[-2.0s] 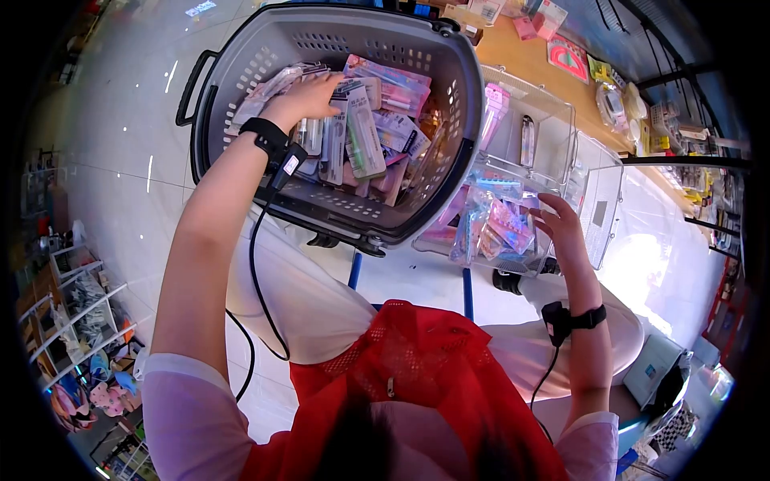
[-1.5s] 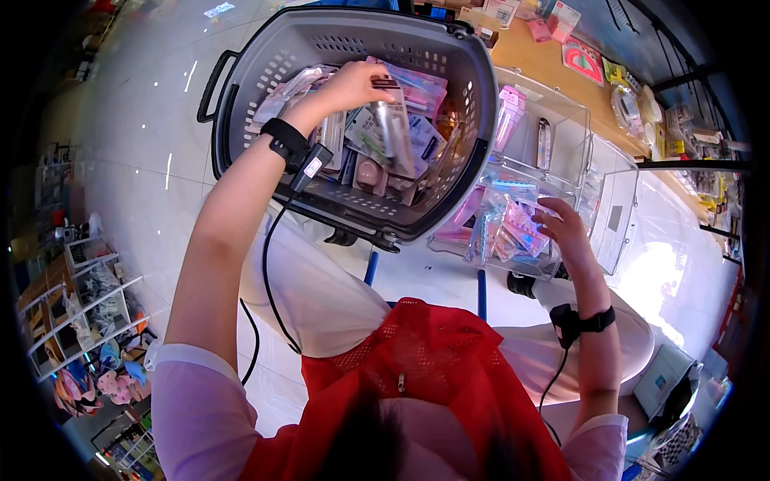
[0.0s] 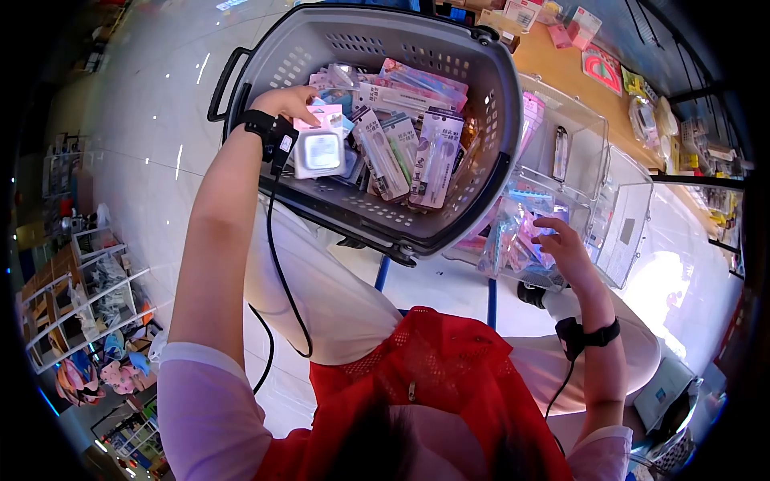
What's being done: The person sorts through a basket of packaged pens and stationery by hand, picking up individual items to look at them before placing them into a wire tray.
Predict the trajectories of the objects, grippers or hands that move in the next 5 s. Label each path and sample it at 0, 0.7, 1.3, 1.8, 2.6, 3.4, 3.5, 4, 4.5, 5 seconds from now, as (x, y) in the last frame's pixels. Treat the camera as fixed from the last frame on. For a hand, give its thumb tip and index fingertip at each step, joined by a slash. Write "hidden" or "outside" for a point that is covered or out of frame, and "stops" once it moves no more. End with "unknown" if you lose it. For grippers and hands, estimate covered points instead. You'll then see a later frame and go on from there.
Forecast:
white pen pack with black header: (437, 159) (437, 159) (437, 159) (437, 159) (437, 159) (437, 159) (437, 159) (437, 159) (441, 168) (437, 96)
white pen pack with black header: (380, 154) (380, 154) (380, 154) (380, 154) (380, 154) (380, 154) (380, 154) (409, 161) (428, 180) (419, 100)
pink-carded square case packs: (319, 142) (350, 92) (294, 122) (324, 142) (348, 144) stops
slim pink pen pack with white back: (342, 79) (342, 79) (342, 79) (342, 79) (326, 72) (545, 257) (566, 235) (553, 248) (553, 234) hidden
left hand: (316, 127)/(320, 103) (316, 72)/(326, 67) (274, 103)/(280, 96) (303, 127)/(315, 97) (328, 73)/(322, 73) (517, 282)/(518, 285) (516, 265)/(522, 258) (409, 128)/(396, 113) (449, 152)/(443, 128) (411, 39)/(413, 36)
right hand: (542, 239)/(536, 226) (545, 238)/(539, 224) (537, 235)/(529, 221) (537, 240)/(532, 228) (542, 234)/(536, 222) (569, 245)/(555, 238) (583, 225)/(580, 220) (555, 236)/(560, 240) (553, 229)/(575, 219) (575, 217)/(586, 190)

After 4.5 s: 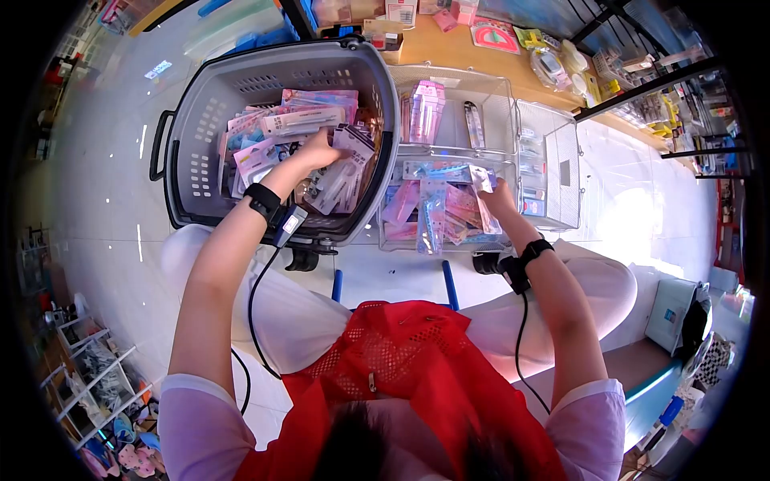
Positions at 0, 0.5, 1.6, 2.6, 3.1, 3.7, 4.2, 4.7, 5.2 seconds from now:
white pen pack with black header: (349, 168) (305, 103) (416, 165) (467, 117) (457, 120) (451, 118) stops
white pen pack with black header: (330, 178) (280, 109) (379, 135) (341, 121) (349, 130) (366, 122) (487, 124) (468, 118) (464, 110)
green pen pack: hidden (338, 158) (338, 158) (338, 158) (338, 158) (338, 158) (338, 158) (338, 158) (335, 122)
left hand: (348, 151)/(340, 133) (269, 66)/(275, 63) (398, 179)/(405, 166) (319, 126)/(331, 113) (332, 127)/(342, 116) (358, 143)/(359, 120) (245, 84)/(251, 66) (320, 108)/(322, 100) (324, 96)/(322, 95)
right hand: (478, 192)/(499, 177) (466, 160)/(474, 135) (424, 197)/(423, 179) (463, 130)/(463, 130) (467, 129)/(462, 128) (391, 150)/(385, 148) (479, 138)/(478, 138) (472, 144)/(471, 143) (498, 80)/(492, 77)

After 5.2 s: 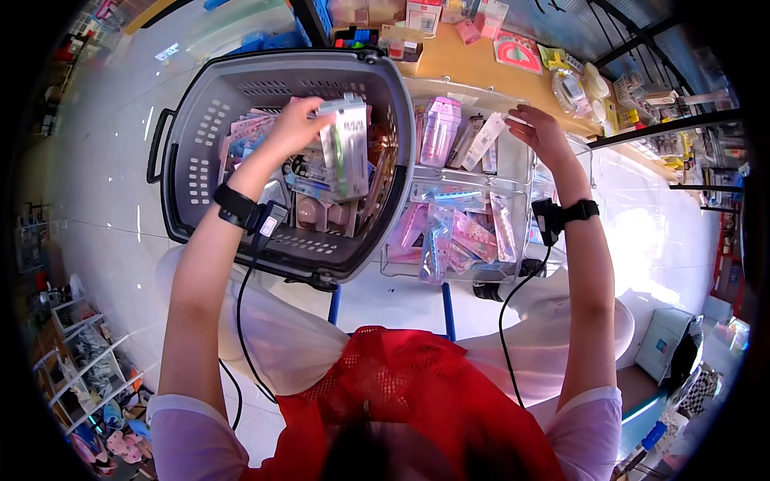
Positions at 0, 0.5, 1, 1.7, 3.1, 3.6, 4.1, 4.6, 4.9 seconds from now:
green pen pack: (345, 148) (364, 196) (498, 166) (464, 141) hidden hidden hidden hidden hidden
white and beige pen pack: (317, 136) (317, 138) (317, 139) (290, 118) (467, 134) (466, 143) stops
holographic pen pack with black ends: hidden hidden (333, 177) (333, 177) (337, 177) (379, 139) (497, 166) (508, 150) (512, 147)
blue holographic carving pen pack: (310, 188) (310, 188) (310, 188) (310, 188) (310, 188) (310, 188) (310, 188) (310, 188) (327, 188)
left hand: (334, 117)/(333, 114) (309, 132)/(320, 125) (294, 129)/(280, 109) (264, 102)/(263, 94) (302, 184)/(322, 158) (315, 128)/(359, 96) (312, 159)/(326, 118) (306, 192)/(331, 155) (310, 183)/(330, 163)
right hand: (525, 113)/(518, 107) (383, 217)/(375, 201) (487, 170)/(489, 170) (483, 158)/(486, 146) (462, 156)/(472, 142) (478, 83)/(451, 82) (497, 169)/(488, 165) (504, 161)/(502, 156) (513, 160)/(515, 153)

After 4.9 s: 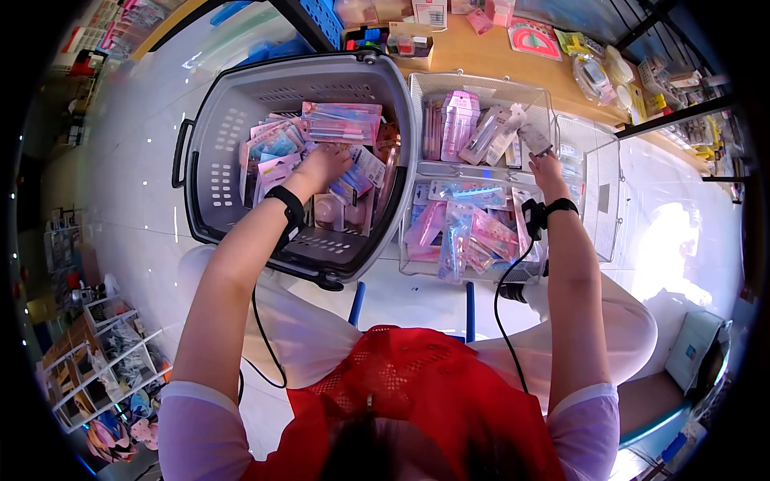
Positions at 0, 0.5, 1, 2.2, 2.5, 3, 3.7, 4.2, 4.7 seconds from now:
blue holographic carving pen pack: (340, 189) (310, 110) (364, 204) (443, 260) (450, 268) (434, 202) (534, 147) (515, 147) (515, 147)
pink and blue pen pack: (354, 178) (299, 120) (364, 264) (402, 235) (413, 256) (373, 214) (371, 191) (339, 162) (404, 136)
left hand: (325, 185)/(344, 164) (299, 138)/(286, 128) (359, 194)/(372, 182) (400, 244)/(420, 208) (415, 271)/(430, 249) (400, 224)/(401, 206) (374, 200)/(383, 180) (347, 171)/(350, 155) (339, 163)/(346, 145)
right hand: (536, 153)/(538, 145) (585, 112)/(578, 104) (423, 250)/(416, 238) (486, 196)/(469, 195) (476, 196)/(459, 193) (429, 254)/(430, 245) (534, 162)/(529, 163) (421, 175)/(416, 183) (476, 118)/(469, 123)

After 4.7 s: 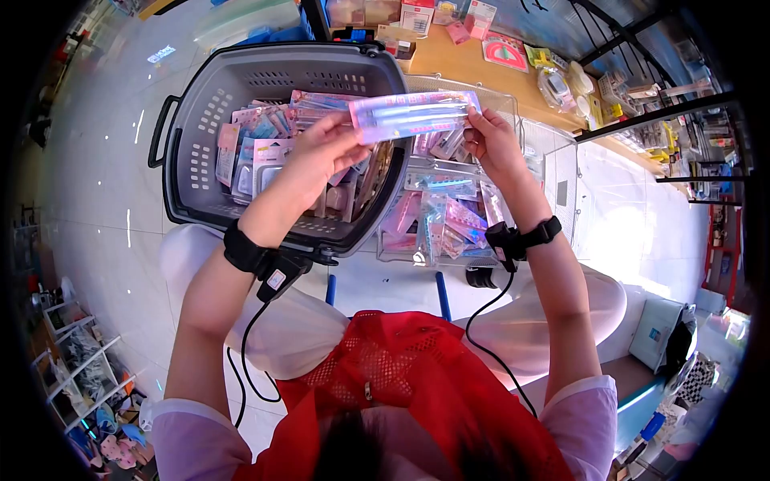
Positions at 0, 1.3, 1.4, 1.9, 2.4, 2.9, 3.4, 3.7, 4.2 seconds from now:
pink and blue pen pack: (415, 115) (431, 112) (431, 110) hidden hidden hidden hidden hidden hidden
bunch of pink pen packs: (320, 108) (320, 108) (320, 108) (343, 113) (336, 114) (348, 117) (422, 182) (431, 179) (329, 110)
left hand: (358, 132)/(362, 119) (271, 99)/(270, 72) (288, 104)/(284, 82) (320, 122)/(337, 91) (316, 125)/(321, 99) (334, 97)/(356, 102) (379, 144)/(381, 132) (403, 174)/(411, 109) (313, 139)/(312, 85)
right hand: (472, 107)/(465, 112) (415, 137)/(419, 139) (415, 133)/(415, 134) (481, 128)/(478, 119) (502, 134)/(494, 124) (471, 169)/(460, 143) (457, 199)/(451, 177) (469, 203)/(465, 164) (375, 246)/(365, 208)

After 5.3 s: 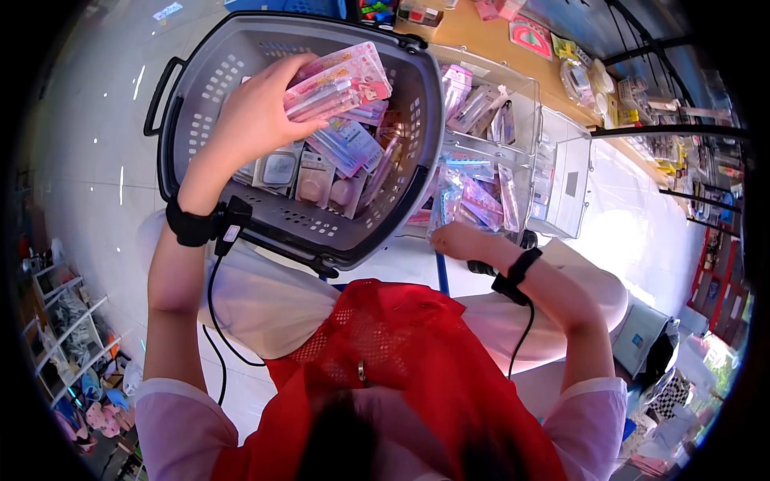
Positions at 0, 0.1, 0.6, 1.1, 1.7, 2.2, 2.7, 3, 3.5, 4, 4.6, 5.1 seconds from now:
bunch of pink pen packs: (337, 84) (346, 92) (348, 95) (348, 96) (351, 88) (366, 119) (549, 164) (537, 162) (530, 151) (504, 141) (512, 141) (514, 141)
left hand: (319, 118)/(314, 59) (325, 126)/(319, 67) (325, 126)/(323, 68) (327, 127)/(326, 74) (335, 122)/(327, 78) (350, 93)/(363, 100) (557, 150)/(554, 138) (533, 134)/(544, 135) (533, 154)/(533, 148) (517, 145)/(515, 130) (516, 148)/(514, 141) (523, 140)/(522, 132)
right hand: (439, 241)/(442, 243) (435, 250)/(437, 251) (406, 246)/(412, 246) (468, 145)/(467, 136) (526, 175)/(533, 184) (565, 119)/(555, 119) (566, 170)/(553, 167) (583, 173)/(573, 165) (550, 163)/(536, 159) (560, 155)/(555, 153) (525, 170)/(530, 143) (520, 160)/(514, 146)

